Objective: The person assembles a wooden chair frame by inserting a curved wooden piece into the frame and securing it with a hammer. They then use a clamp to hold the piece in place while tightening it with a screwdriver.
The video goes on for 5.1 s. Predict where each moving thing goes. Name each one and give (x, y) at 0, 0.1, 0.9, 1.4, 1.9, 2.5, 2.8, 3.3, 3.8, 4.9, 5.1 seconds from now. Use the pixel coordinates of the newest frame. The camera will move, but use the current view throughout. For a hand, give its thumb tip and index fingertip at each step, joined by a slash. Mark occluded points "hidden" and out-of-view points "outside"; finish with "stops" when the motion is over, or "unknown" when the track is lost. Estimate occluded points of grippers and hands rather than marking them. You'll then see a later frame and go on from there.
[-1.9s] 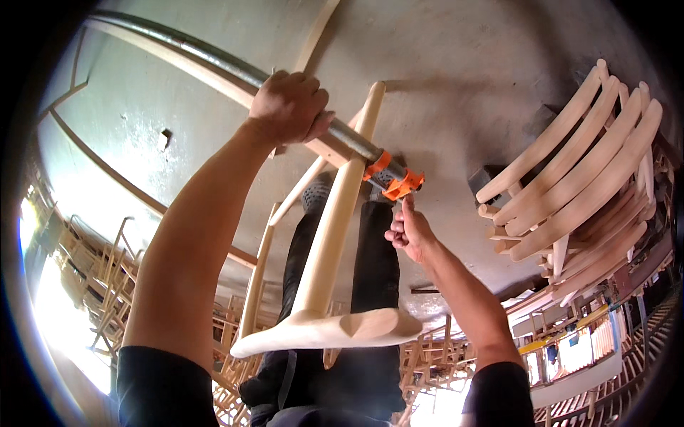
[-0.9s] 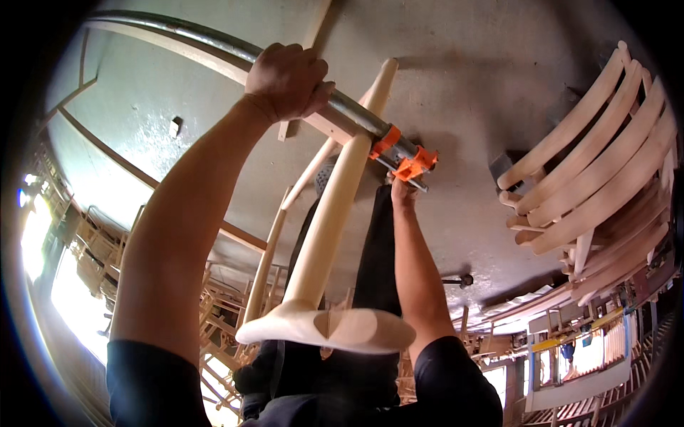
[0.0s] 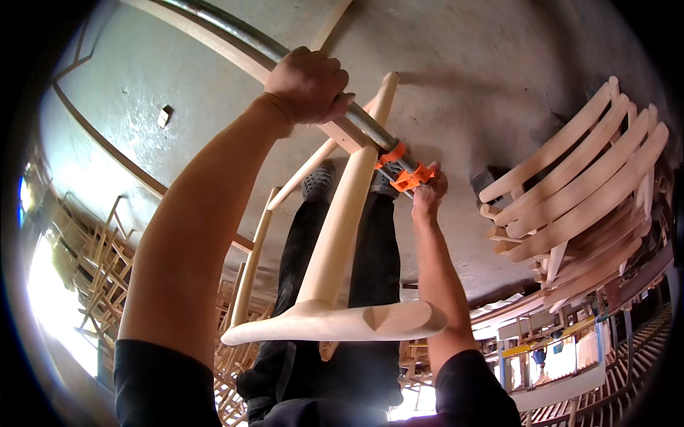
long metal pipe clamp with orange jaws: (262, 44) (263, 45) (259, 46) (256, 45) (268, 45) outside hidden hidden hidden (113, 309) (126, 293)
left hand: (343, 95)/(333, 87) (341, 96)/(331, 88) (338, 91)/(326, 84) (337, 89)/(325, 85) (337, 87)/(319, 83) (397, 58)/(342, 66) (630, 320)/(509, 277) unknown
right hand: (431, 161)/(422, 172) (446, 175)/(431, 185) (383, 215)/(370, 219) (401, 183)/(391, 180) (402, 225)/(404, 206) (456, 195)/(461, 185) (517, 374)/(559, 332) outside (292, 424)/outside (228, 339)/(228, 335) (237, 319)/(238, 315)

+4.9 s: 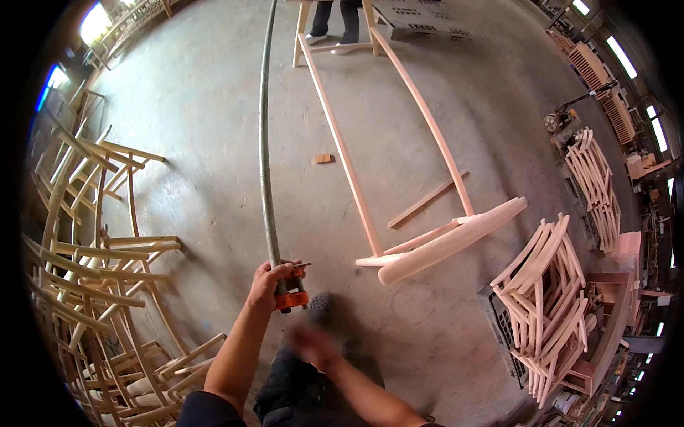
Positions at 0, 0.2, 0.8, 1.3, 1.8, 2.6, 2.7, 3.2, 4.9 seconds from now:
long metal pipe clamp with orange jaws: (264, 133) (269, 159) (324, 211) (339, 209) (337, 212) (339, 212) (339, 215) (337, 205) (349, 211)
left hand: (290, 266)/(293, 265) (294, 268)/(298, 267) (344, 261)/(353, 263) (359, 259)/(368, 258) (359, 259)/(369, 258) (362, 261)/(372, 261) (361, 262)/(372, 263) (364, 264)/(369, 265) (382, 268)/(382, 268)
right hand: (300, 327)/(292, 328) (300, 326)/(297, 325) (359, 303)/(358, 294) (375, 302)/(370, 293) (390, 305)/(379, 292) (383, 306)/(368, 308) (389, 308)/(378, 314) (380, 308)/(365, 300) (378, 304)/(379, 301)

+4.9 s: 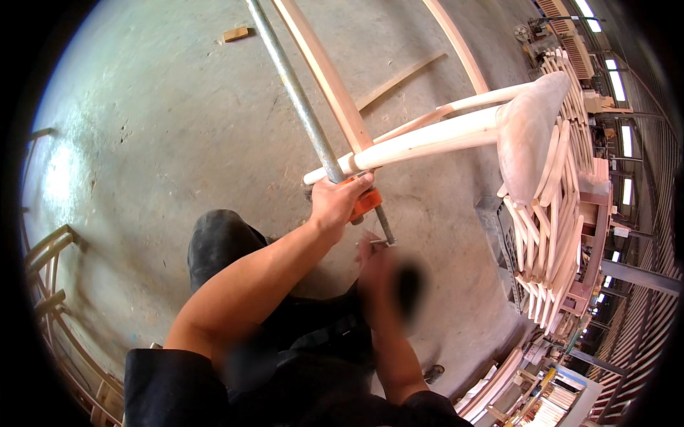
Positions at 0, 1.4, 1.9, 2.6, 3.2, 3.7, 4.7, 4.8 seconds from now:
long metal pipe clamp with orange jaws: (286, 75) (294, 76) (295, 75) (293, 71) (302, 77) stops
right hand: (367, 249)/(366, 243) (392, 224)/(401, 212) (371, 259)/(367, 262) (386, 230)/(389, 219) (378, 236)/(379, 230) (377, 248)/(390, 237) (408, 202)/(398, 209) (420, 206)/(415, 204)

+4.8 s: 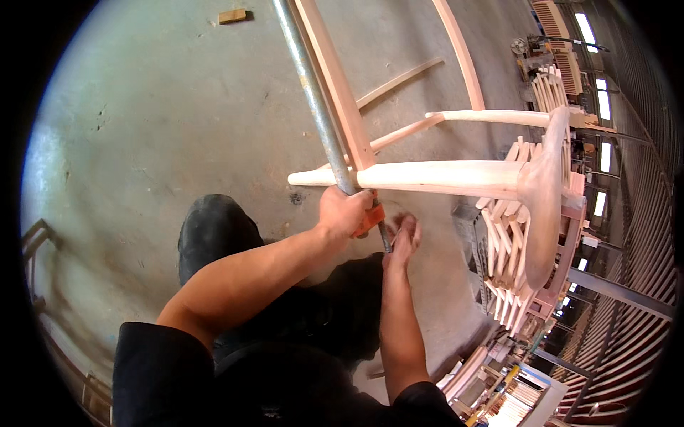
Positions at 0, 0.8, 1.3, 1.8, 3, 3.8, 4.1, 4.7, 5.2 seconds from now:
long metal pipe clamp with orange jaws: (308, 80) (288, 21) (289, 15) (296, 9) (304, 81) (289, 48) (278, 11) (268, 2) (267, 2)
left hand: (369, 195)/(371, 200) (367, 193)/(368, 194) (368, 195)/(371, 197) (373, 197)/(372, 203) (366, 198)/(367, 203) (365, 187)/(365, 188) (362, 189)/(360, 187) (350, 193)/(351, 188) (359, 192)/(360, 187)
right hand: (408, 219)/(403, 216) (389, 237)/(371, 243) (389, 246)/(380, 243) (389, 233)/(390, 248) (405, 222)/(387, 226) (362, 269)/(351, 268) (359, 256)/(363, 239) (370, 219)/(361, 222) (389, 219)/(380, 226)

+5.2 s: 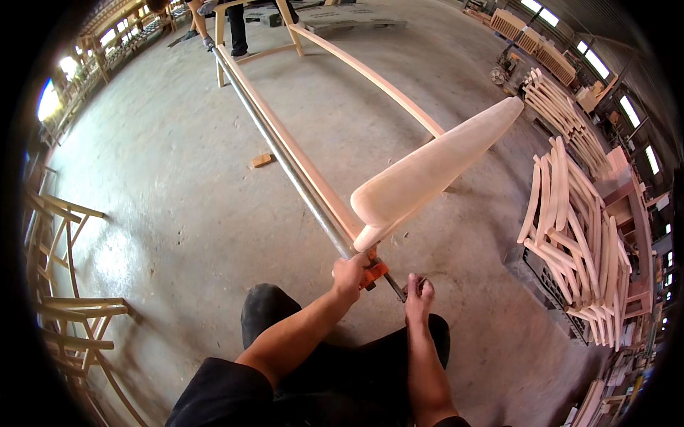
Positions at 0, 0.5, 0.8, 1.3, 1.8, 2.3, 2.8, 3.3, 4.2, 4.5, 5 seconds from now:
long metal pipe clamp with orange jaws: (276, 147) (274, 148) (273, 151) (241, 185) (243, 207) (230, 179) (221, 61) stops
long wooden bench frame with armrests: (353, 144) (353, 144) (353, 144) (353, 144) (353, 144) (329, 120) (323, 96) (320, 98) (235, 19) (186, 29) (118, 60)
left hand: (369, 259)/(373, 256) (365, 259)/(370, 253) (366, 259)/(371, 255) (319, 290)/(321, 289) (316, 318)/(316, 316) (320, 309)/(325, 315) (396, 240)/(386, 242) (405, 274)/(381, 292) (102, 45)/(104, 71) (88, 79)/(98, 95) unknown
right hand: (414, 279)/(410, 288) (390, 300)/(375, 302) (413, 305)/(410, 290) (352, 351)/(347, 336) (490, 186)/(497, 153) (414, 146)/(427, 160) (428, 174)/(436, 179) (436, 187)/(450, 205) outside outside (122, 28)/(127, 30)

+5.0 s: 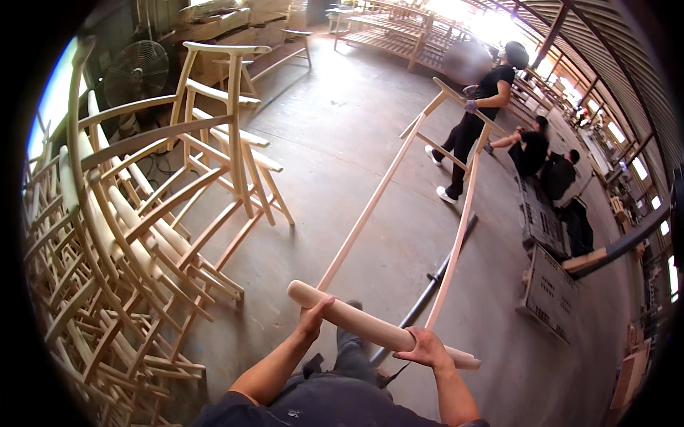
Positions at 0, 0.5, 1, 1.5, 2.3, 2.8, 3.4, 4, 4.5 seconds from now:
long wooden bench frame with armrests: (406, 230) (394, 144) (368, 91) (340, 64) (295, 32) (289, 18) (265, 14) (254, 33) (252, 39)
left hand: (331, 299)/(330, 297) (327, 186)/(327, 189) (319, 122)/(319, 126) (305, 80)/(304, 84) (268, 33)/(271, 36) (253, 10)/(257, 15) (223, 11)/(228, 14) (206, 42)/(209, 45) (207, 49)/(208, 53)
right hand: (398, 355)/(407, 332) (391, 230)/(395, 214) (371, 142)/(374, 134) (346, 97)/(346, 95) (329, 54)/(330, 50) (309, 35)/(313, 34) (279, 21)/(281, 17) (250, 40)/(251, 36) (244, 49)/(245, 46)

